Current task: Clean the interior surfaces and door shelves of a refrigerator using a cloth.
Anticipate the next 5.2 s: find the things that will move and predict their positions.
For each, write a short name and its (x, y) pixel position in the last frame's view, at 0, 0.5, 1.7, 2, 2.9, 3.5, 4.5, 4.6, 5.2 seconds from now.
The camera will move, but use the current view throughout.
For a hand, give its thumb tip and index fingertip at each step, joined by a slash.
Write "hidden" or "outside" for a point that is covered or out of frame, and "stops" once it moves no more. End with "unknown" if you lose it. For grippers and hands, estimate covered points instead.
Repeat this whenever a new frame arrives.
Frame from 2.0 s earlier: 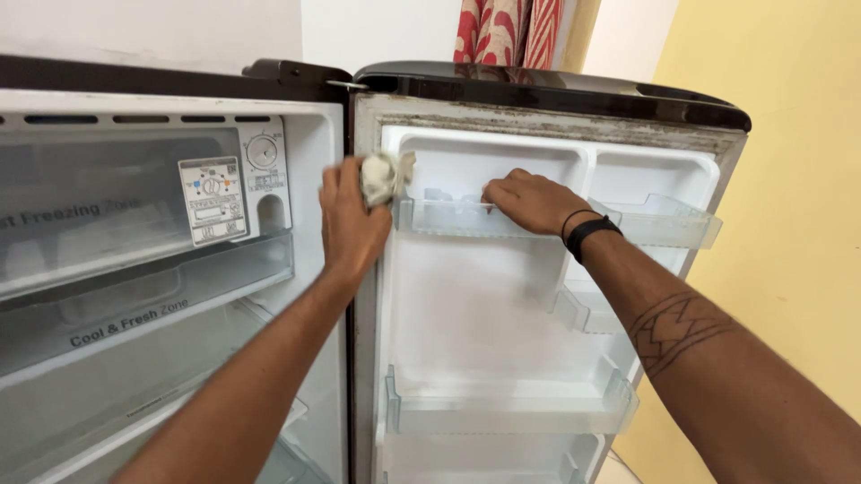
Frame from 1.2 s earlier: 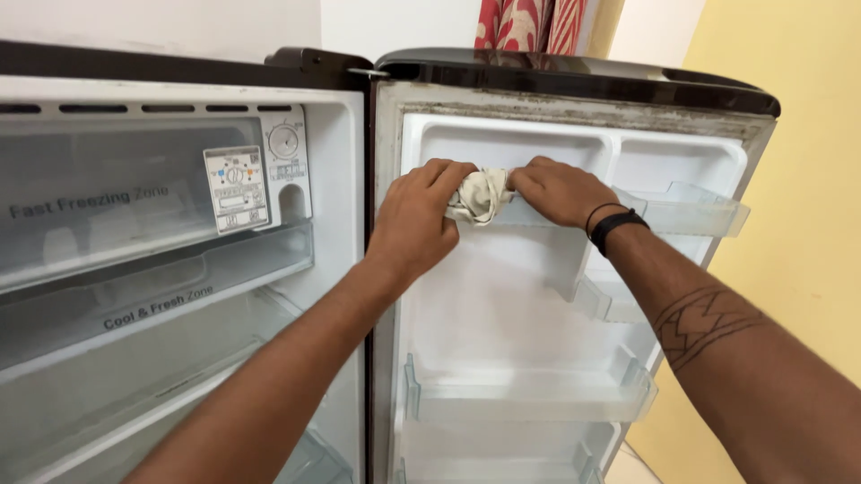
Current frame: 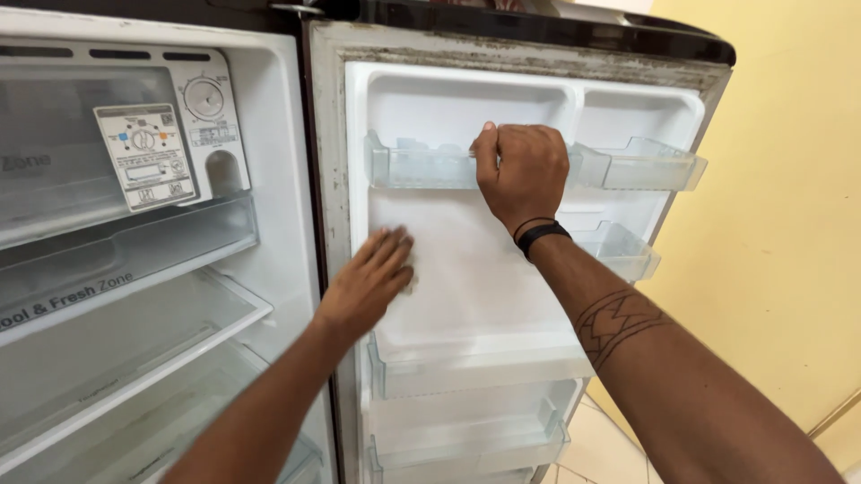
crumpled off-white cloth: (405, 273) hidden (402, 248) (425, 175) (467, 182) (485, 242) (489, 207) (481, 214) (486, 204)
left hand: (381, 283)/(406, 265) (385, 285)/(377, 265) (370, 258)/(395, 233) (408, 191)/(411, 151) (437, 162)/(439, 113) (429, 183)/(426, 142) stops
right hand: (490, 127)/(478, 159) (492, 129)/(478, 160) (486, 131)/(471, 162) (478, 129)/(473, 161) (471, 187)/(498, 146) (500, 236)/(485, 236) (487, 184)/(482, 181) (473, 221)/(486, 185) (498, 237)/(471, 210)

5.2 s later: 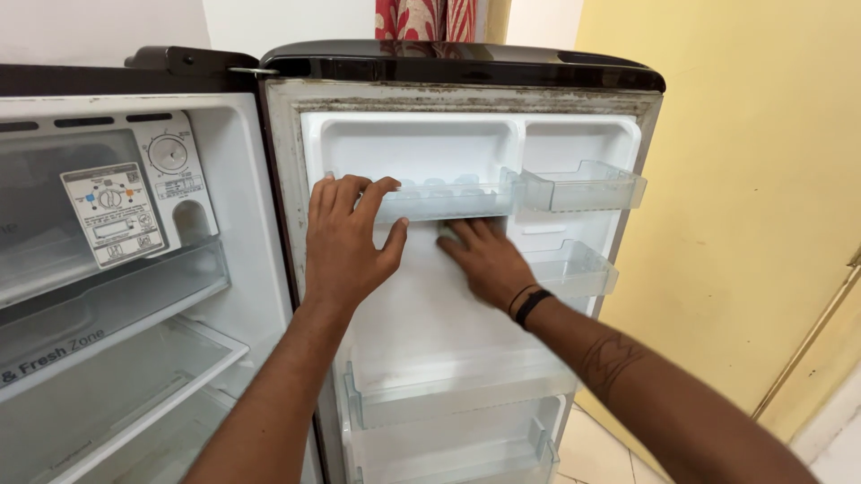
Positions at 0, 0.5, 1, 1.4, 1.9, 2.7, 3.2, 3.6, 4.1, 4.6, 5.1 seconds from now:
crumpled off-white cloth: (457, 234) (475, 281) (469, 276) (486, 303) (490, 296) (409, 392) (410, 394) (470, 385) (435, 365) (407, 369) (430, 398)
left hand: (399, 220)/(393, 187) (394, 219)/(389, 187) (395, 222)/(391, 188) (392, 222)/(389, 187) (394, 223)/(388, 190) (387, 225)/(379, 189) (384, 227)/(378, 190) (381, 250)/(382, 184) (436, 371)/(418, 330) (414, 377)/(418, 364) (425, 374)/(429, 369)
right hand: (472, 264)/(444, 241) (486, 308)/(480, 295) (483, 265)/(477, 256) (490, 296)/(491, 290) (489, 270)/(490, 270) (392, 389)/(383, 384) (391, 390)/(392, 388) (454, 377)/(462, 366) (435, 368)/(436, 355) (442, 357)/(452, 369) (445, 354)/(452, 371)

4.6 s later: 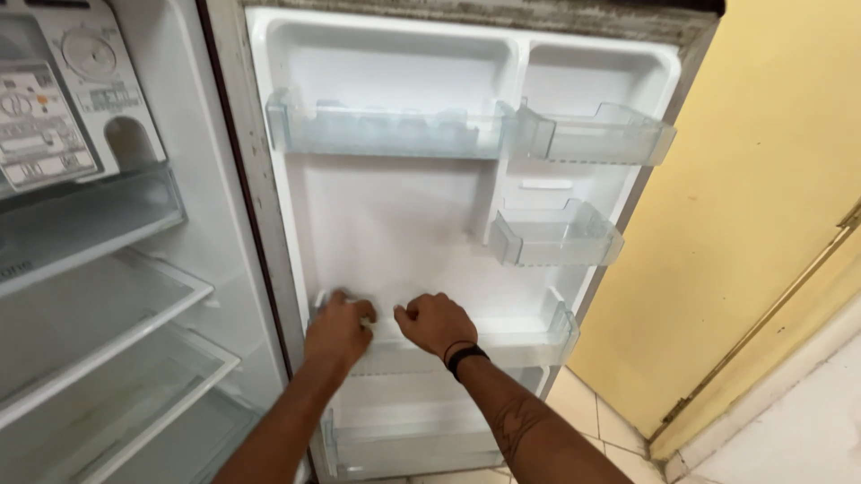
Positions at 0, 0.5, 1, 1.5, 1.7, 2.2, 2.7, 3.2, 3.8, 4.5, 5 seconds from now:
crumpled off-white cloth: (361, 320) (384, 351) (386, 316) (408, 308) (407, 307) (411, 304) (413, 317) (516, 271) (514, 319) (382, 312) (396, 335)
left hand: (367, 328)/(373, 315) (380, 326)/(386, 320) (372, 306)/(382, 297) (397, 318)/(385, 320) (393, 317)/(381, 331) (399, 318)/(376, 354) (422, 348)/(377, 370) (421, 342)/(375, 366) (420, 339)/(374, 363) (426, 335)/(388, 290) (391, 330)/(388, 323)
right hand: (397, 311)/(409, 324) (400, 308)/(408, 326) (390, 307)/(397, 304) (398, 316)/(405, 304) (405, 316)/(404, 298) (406, 314)/(408, 300) (416, 318)/(404, 315) (538, 298)/(527, 293) (524, 320)/(515, 316) (396, 321)/(382, 311) (434, 300)/(434, 304)

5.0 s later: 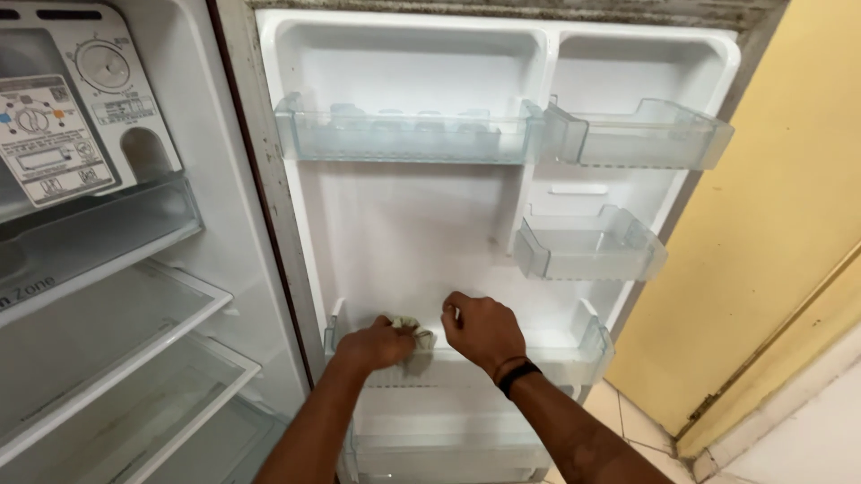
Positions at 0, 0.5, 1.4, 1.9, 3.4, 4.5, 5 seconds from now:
crumpled off-white cloth: (413, 344) (375, 373) (379, 375) (378, 373) (452, 352) (418, 328) (409, 314)
left hand: (407, 340)/(405, 332) (396, 342)/(383, 358) (403, 330)/(373, 365) (423, 330)/(372, 367) (448, 371)/(395, 384) (441, 351)/(409, 310) (398, 310)/(399, 307)
right hand: (450, 309)/(451, 313) (457, 315)/(460, 321) (456, 313)/(459, 319) (455, 314)/(458, 320) (436, 334)/(459, 343) (429, 327)/(415, 310) (422, 327)/(407, 292)

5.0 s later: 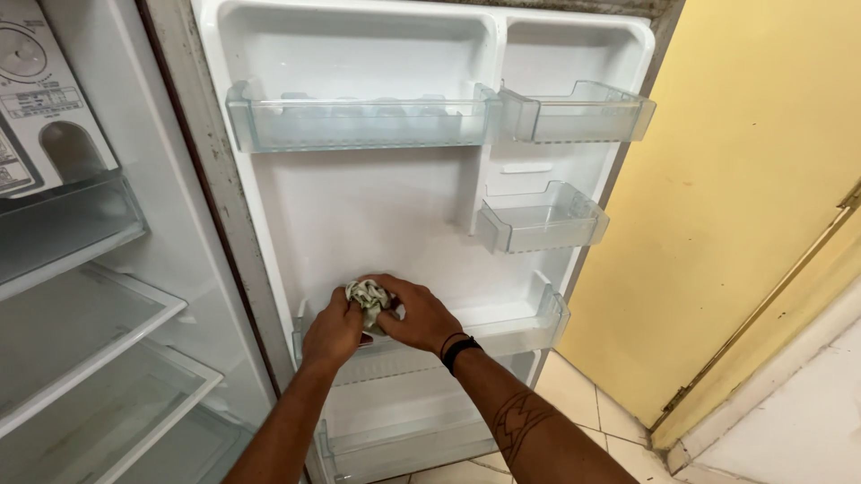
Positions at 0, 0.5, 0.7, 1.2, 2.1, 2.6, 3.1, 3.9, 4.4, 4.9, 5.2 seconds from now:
crumpled off-white cloth: (367, 301) (376, 297) (376, 317) (377, 338) outside outside outside (39, 216) outside outside outside
left hand: (356, 299)/(357, 296) (371, 305)/(362, 294) (368, 328)/(360, 324) (79, 355)/(99, 307) outside outside outside outside outside outside outside
right hand: (380, 312)/(363, 279) (381, 307)/(382, 286) (373, 325)/(381, 320) (360, 324)/(378, 326) outside outside outside (55, 232)/(39, 199) outside outside outside

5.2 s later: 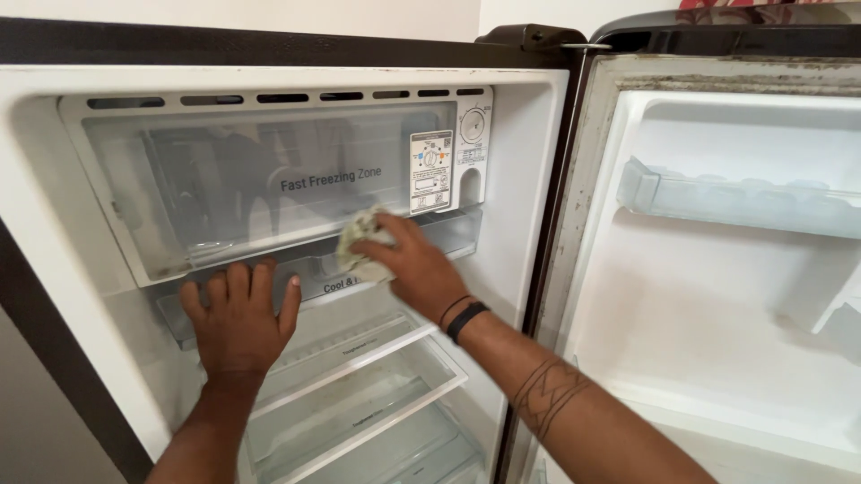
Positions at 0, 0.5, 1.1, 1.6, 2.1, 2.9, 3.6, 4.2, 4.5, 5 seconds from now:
crumpled off-white cloth: (363, 246) (460, 235) (362, 262) (292, 273) (301, 273) (217, 155) (268, 193) (358, 233) (359, 236) (352, 243)
left hand: (291, 282)/(263, 267) (292, 282)/(262, 266) (301, 294)/(260, 266) (280, 301)/(263, 263) (284, 295)/(252, 266) (207, 198)/(214, 138) (254, 236)/(312, 205) (334, 276)/(383, 206) (364, 254)/(343, 194) (292, 296)/(266, 260)
right hand: (396, 273)/(351, 254) (459, 242)/(466, 225) (369, 275)/(366, 246) (308, 289)/(307, 259) (353, 277)/(350, 241) (355, 285)/(347, 246) (349, 288)/(345, 247) (327, 294)/(343, 239) (345, 268)/(347, 242) (341, 260)/(348, 244)

